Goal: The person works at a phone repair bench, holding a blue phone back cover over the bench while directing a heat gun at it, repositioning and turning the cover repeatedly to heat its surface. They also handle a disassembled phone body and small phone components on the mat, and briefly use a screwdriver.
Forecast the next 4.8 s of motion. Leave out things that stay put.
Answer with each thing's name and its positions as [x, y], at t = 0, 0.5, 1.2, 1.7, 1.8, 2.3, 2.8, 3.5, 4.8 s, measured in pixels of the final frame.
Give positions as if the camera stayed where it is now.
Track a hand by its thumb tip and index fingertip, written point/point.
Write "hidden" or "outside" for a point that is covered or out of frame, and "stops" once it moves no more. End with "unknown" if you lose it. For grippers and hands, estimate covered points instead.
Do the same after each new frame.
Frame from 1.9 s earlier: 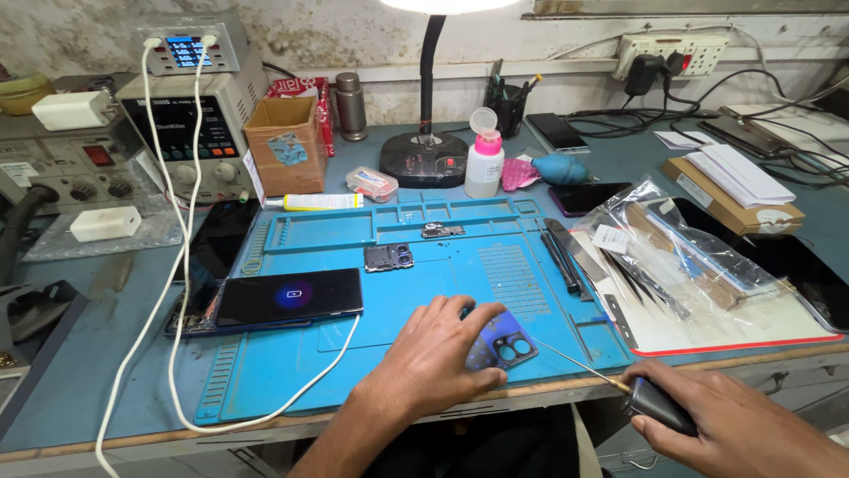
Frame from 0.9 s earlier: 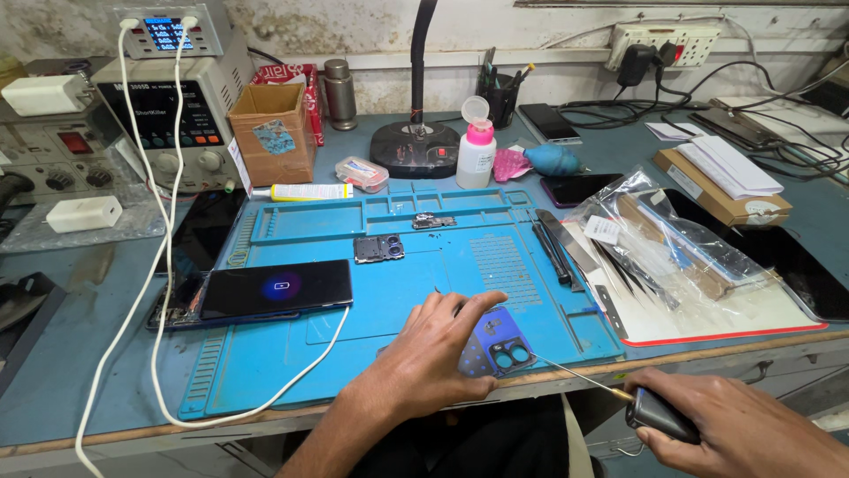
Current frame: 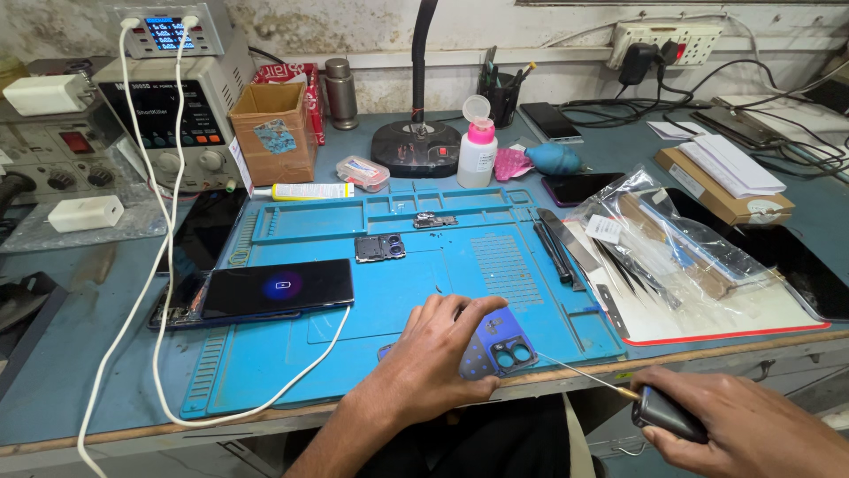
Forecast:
black handheld tool with thin metal rod: [665, 413] [665, 414] [663, 422] [646, 432] [656, 426] [656, 432] [656, 431] [629, 444] [620, 419]
left hand: [489, 390]/[498, 304] [484, 392]/[507, 305] [485, 390]/[503, 303] [493, 389]/[501, 303] [495, 391]/[501, 303] [502, 395]/[504, 307] [503, 396]/[506, 308] [497, 390]/[503, 301] [448, 296]/[451, 293]
right hand: [648, 431]/[639, 393] [651, 432]/[641, 390] [653, 444]/[640, 398] [629, 450]/[623, 404] [640, 445]/[633, 401] [640, 450]/[638, 409] [639, 451]/[638, 407] [614, 466]/[606, 414] [597, 436]/[592, 388]

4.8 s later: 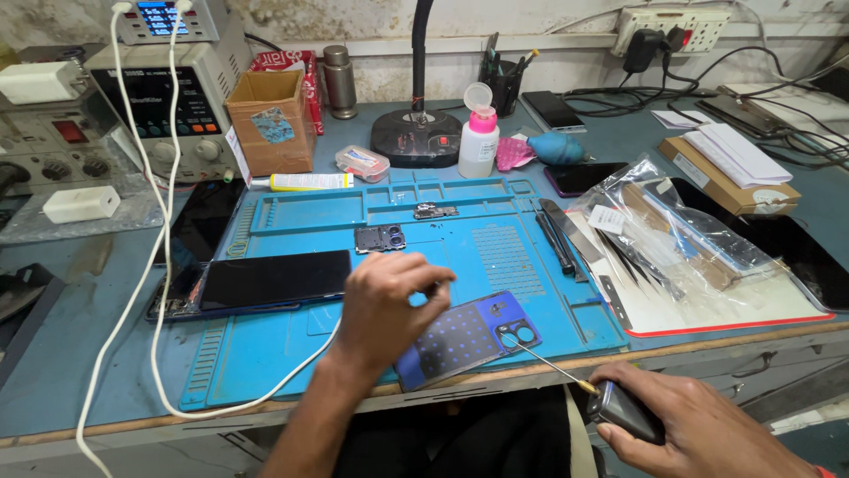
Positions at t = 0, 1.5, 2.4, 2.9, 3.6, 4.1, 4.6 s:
blue phone back cover: [463, 340] [474, 345] [475, 344] [475, 344] [483, 337] [484, 336] [491, 338]
black handheld tool with thin metal rod: [621, 410] [629, 442] [631, 442] [617, 449] [623, 439] [620, 444] [625, 429]
left hand: [449, 287]/[451, 284] [491, 366]/[480, 297] [488, 361]/[482, 297] [488, 358]/[480, 296] [499, 339]/[489, 293] [498, 339]/[489, 293] [482, 317]/[494, 281]
right hand: [597, 427]/[593, 379] [609, 462]/[605, 408] [610, 464]/[604, 409] [599, 469]/[592, 417] [608, 459]/[601, 406] [601, 462]/[594, 411] [603, 452]/[597, 398]

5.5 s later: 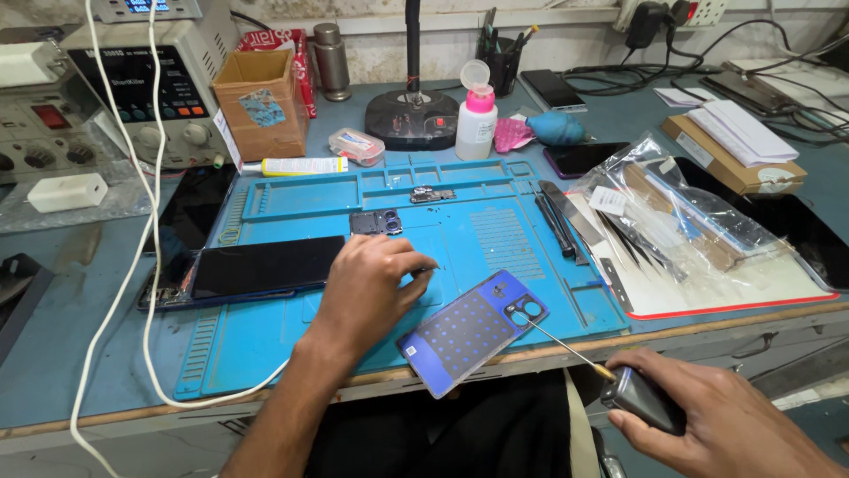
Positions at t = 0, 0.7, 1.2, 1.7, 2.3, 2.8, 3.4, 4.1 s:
blue phone back cover: [471, 332] [486, 329] [493, 317] stops
black handheld tool with thin metal rod: [639, 398] [646, 413] [661, 399] [658, 391] [646, 395] [638, 404] [616, 424] [613, 406]
left hand: [426, 277]/[428, 273] [492, 373]/[496, 296] [485, 309]/[514, 254] [484, 310]/[510, 260] [485, 309]/[509, 260] [483, 313]/[507, 262] [474, 312]/[493, 271] [482, 350]/[481, 335]
right hand: [616, 421]/[618, 370] [627, 432]/[625, 389] [647, 423]/[629, 373] [645, 416]/[625, 367] [636, 421]/[615, 367] [630, 431]/[612, 371] [597, 443]/[589, 387] [596, 433]/[585, 372]

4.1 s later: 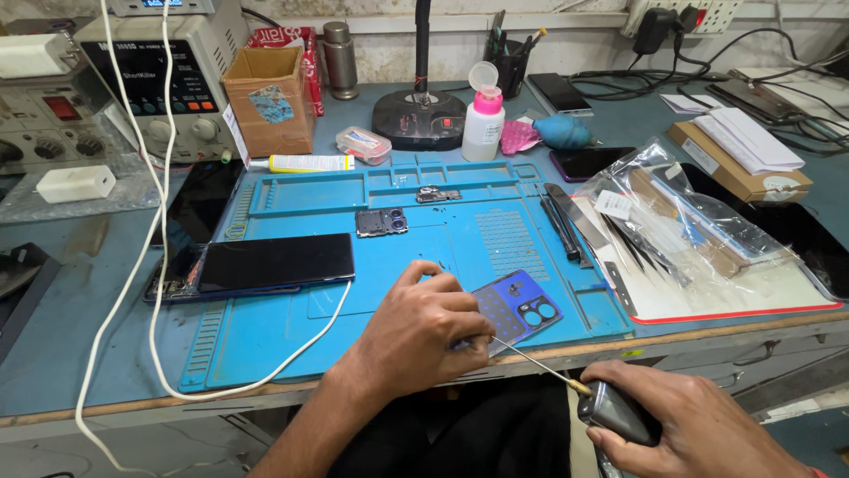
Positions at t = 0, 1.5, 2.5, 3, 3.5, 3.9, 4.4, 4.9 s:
black handheld tool with thin metal rod: [614, 410] [634, 424] [629, 427] [620, 432] [615, 435] [625, 430] [620, 432] [624, 425]
left hand: [485, 350]/[483, 336] [488, 356]/[498, 300] stops
right hand: [596, 436]/[586, 375] [617, 445]/[614, 390] [611, 448]/[607, 391] [599, 450]/[594, 394] [595, 451]/[591, 396] [607, 451]/[599, 393] [596, 452]/[592, 395] [601, 448]/[592, 389]

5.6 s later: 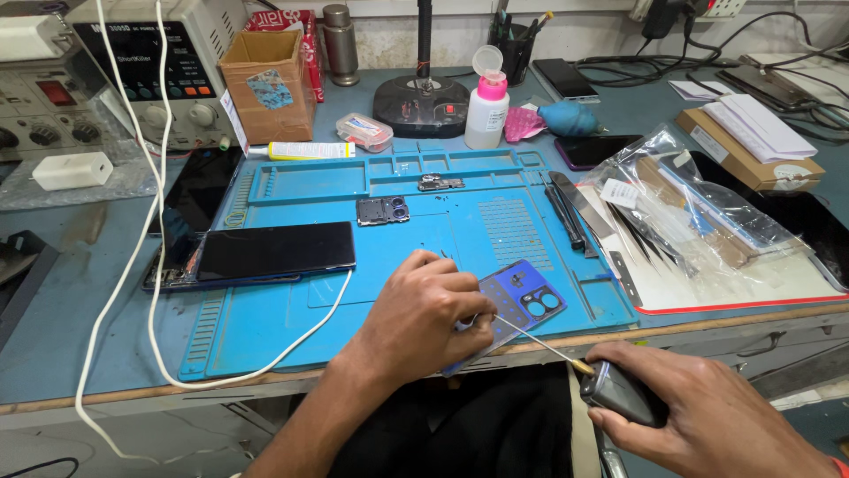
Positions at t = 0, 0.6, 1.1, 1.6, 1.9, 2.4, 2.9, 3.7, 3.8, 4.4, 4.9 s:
blue phone back cover: [496, 308] [496, 308] [496, 317] [479, 318] [480, 319] [480, 320] [480, 319] [477, 320] [477, 320] [482, 320] [494, 307]
black handheld tool with thin metal rod: [618, 392] [663, 383] [691, 395] [689, 402] [696, 400] [689, 397] [667, 405] [636, 426] [629, 428] [649, 417] [640, 419]
left hand: [489, 322]/[486, 318] [445, 265]/[447, 222] [509, 360]/[523, 282] [484, 370]/[515, 296] [487, 369]/[518, 299] [492, 368]/[519, 297] [489, 367]/[516, 299] [484, 367]/[507, 301] [484, 367]/[507, 300] [505, 366]/[504, 290] [501, 352]/[496, 347]
right hand: [597, 419]/[598, 363] [631, 395]/[640, 352] [667, 417]/[672, 373] [682, 429]/[674, 376] [682, 425]/[673, 372] [675, 422]/[664, 367] [653, 430]/[646, 384] [618, 449]/[621, 395] [611, 450]/[615, 396] [632, 442]/[627, 382] [624, 449]/[611, 379]

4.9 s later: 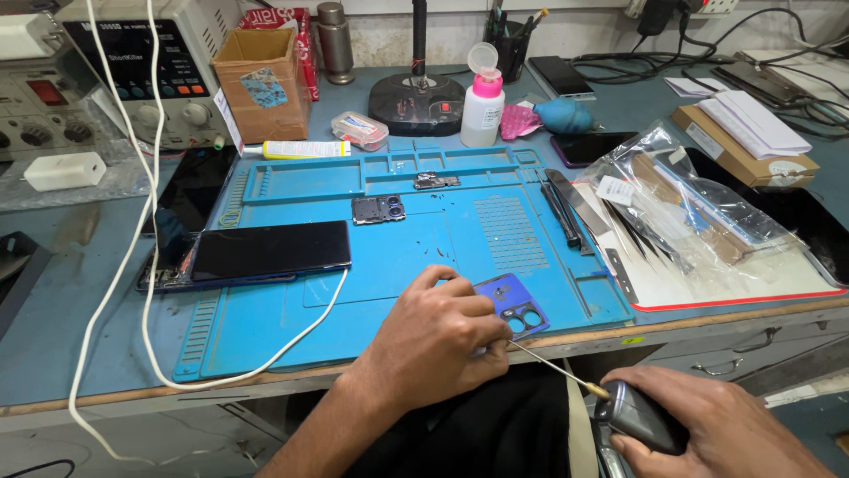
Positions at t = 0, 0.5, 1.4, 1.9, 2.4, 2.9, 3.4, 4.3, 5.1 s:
blue phone back cover: [491, 305] [491, 305] [475, 319] [476, 318] [477, 317] [477, 317] [478, 319] [507, 310] [480, 319]
black handheld tool with thin metal rod: [637, 416] [650, 405] [663, 403] [658, 404] [648, 406] [638, 410] [643, 409] [623, 382] [656, 395]
left hand: [498, 351]/[493, 345] [447, 279]/[441, 277] [496, 367]/[525, 268] [498, 368]/[528, 276] [496, 365]/[526, 276] [496, 366]/[524, 276] [497, 367]/[526, 280] [502, 313]/[495, 307] [500, 358]/[494, 282]
right hand: [621, 446]/[608, 376] [629, 430]/[634, 377] [652, 429]/[647, 387] [651, 431]/[645, 382] [633, 431]/[635, 380] [623, 435]/[625, 385] [630, 435]/[632, 382] [601, 407]/[615, 358] [632, 417]/[640, 368]

